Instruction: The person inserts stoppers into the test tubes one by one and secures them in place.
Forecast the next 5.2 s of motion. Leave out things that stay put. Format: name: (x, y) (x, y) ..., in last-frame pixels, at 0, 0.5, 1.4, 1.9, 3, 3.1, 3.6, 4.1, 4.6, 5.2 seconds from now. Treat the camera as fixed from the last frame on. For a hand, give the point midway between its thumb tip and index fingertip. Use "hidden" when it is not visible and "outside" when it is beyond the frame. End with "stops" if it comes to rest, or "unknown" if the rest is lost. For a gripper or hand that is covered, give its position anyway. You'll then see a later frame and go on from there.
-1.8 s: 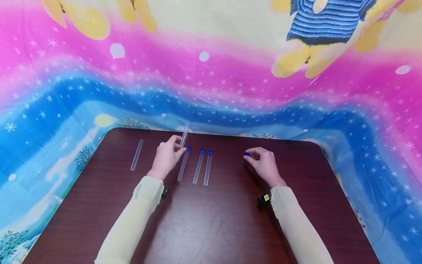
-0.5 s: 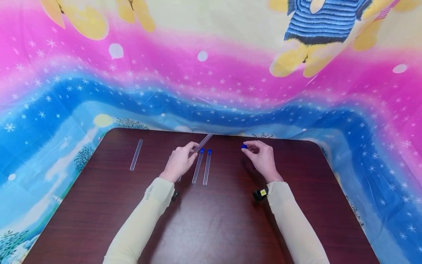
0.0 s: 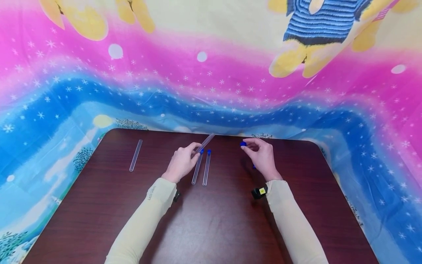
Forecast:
clear test tube: (203, 145) (204, 146) (206, 146) (207, 146) (211, 148) stops
blue stopper: (243, 144) (241, 141) (237, 137) (235, 137) (230, 134) (230, 134) (228, 135) stops
left hand: (202, 150) (203, 152) (204, 153) (206, 153) (209, 155) stops
right hand: (245, 144) (243, 140) (241, 137) (238, 136) (234, 133) (233, 133) (231, 133) stops

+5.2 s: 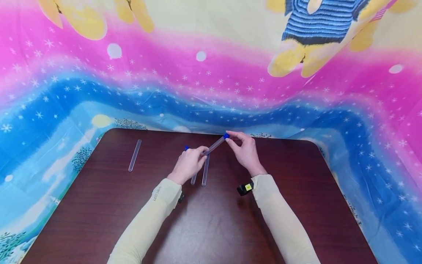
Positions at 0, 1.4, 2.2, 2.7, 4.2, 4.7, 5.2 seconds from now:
blue stopper: (226, 136) (226, 133) (227, 131) (227, 129) (224, 132) (221, 132) (217, 131)

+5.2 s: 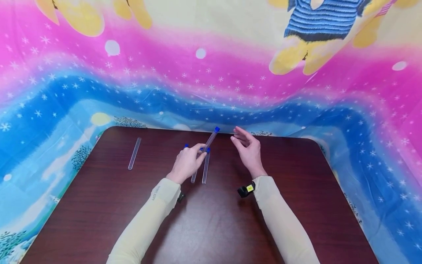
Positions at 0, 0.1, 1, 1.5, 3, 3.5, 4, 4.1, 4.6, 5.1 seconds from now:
clear test tube: (209, 142) (208, 142) (193, 142) (185, 144) (170, 159) stops
blue stopper: (217, 129) (216, 130) (198, 127) (188, 128) (174, 143) stops
left hand: (209, 150) (208, 150) (195, 148) (186, 148) (172, 158) (173, 159) (174, 158) (174, 156) (164, 149) (148, 147)
right hand: (236, 132) (237, 132) (251, 134) (255, 138) (258, 154) (256, 159) (255, 159) (255, 159) (257, 161) (256, 163)

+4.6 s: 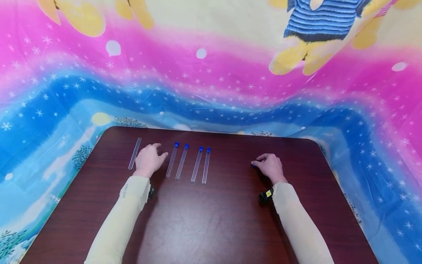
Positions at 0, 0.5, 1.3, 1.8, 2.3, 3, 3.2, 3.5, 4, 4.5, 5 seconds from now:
clear test tube: (134, 153) (134, 153) (135, 152) (136, 152) (137, 148) (142, 141) (143, 140) (145, 137) (151, 133) (159, 132) (166, 135)
blue stopper: (253, 165) hidden hidden hidden (254, 159) (255, 158) (256, 157) (256, 156) (256, 154) (255, 152) (254, 150)
left hand: (164, 149) (148, 147) (138, 151) (136, 155) (136, 152) (141, 144) (142, 143) (145, 140) (152, 136) (160, 134) (168, 137)
right hand: (257, 161) (256, 163) (256, 163) (258, 160) (257, 159) (258, 158) (258, 158) (258, 157) (258, 155) (258, 152) (257, 150)

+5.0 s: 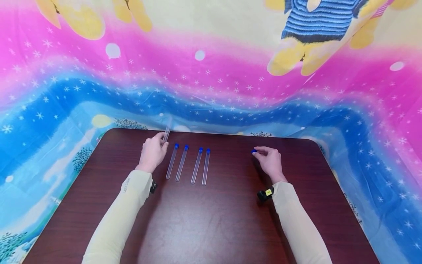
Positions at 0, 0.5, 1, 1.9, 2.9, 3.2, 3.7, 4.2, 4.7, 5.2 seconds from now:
clear test tube: (166, 136) (175, 137) (184, 140) (194, 144) (204, 146) (207, 146) (210, 147) (212, 148) (215, 148) (216, 149)
blue stopper: (254, 150) (253, 149) (252, 147) (248, 143) (242, 138) (240, 137) (237, 136) (234, 135) (231, 136) (230, 137)
left hand: (168, 138) (177, 140) (186, 144) (194, 148) (203, 150) (205, 152) (209, 152) (211, 153) (213, 154) (215, 154)
right hand: (256, 150) (255, 149) (254, 147) (250, 142) (245, 137) (244, 136) (240, 135) (237, 135) (234, 135) (233, 137)

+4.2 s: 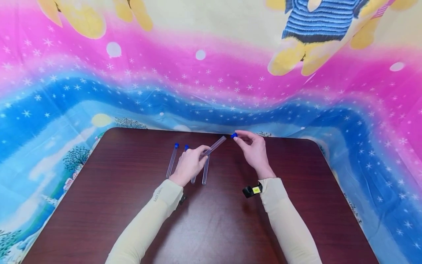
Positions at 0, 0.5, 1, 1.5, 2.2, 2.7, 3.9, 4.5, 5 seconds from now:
clear test tube: (212, 147) (215, 148) (216, 148) (216, 148) (218, 148) (219, 146) stops
left hand: (211, 153) (213, 153) (215, 154) (215, 152) (218, 152) (220, 151) (221, 152) (222, 149) (222, 148)
right hand: (237, 135) (234, 135) (233, 136) (233, 135) (233, 134) (232, 132) (235, 131) (234, 127) (234, 127)

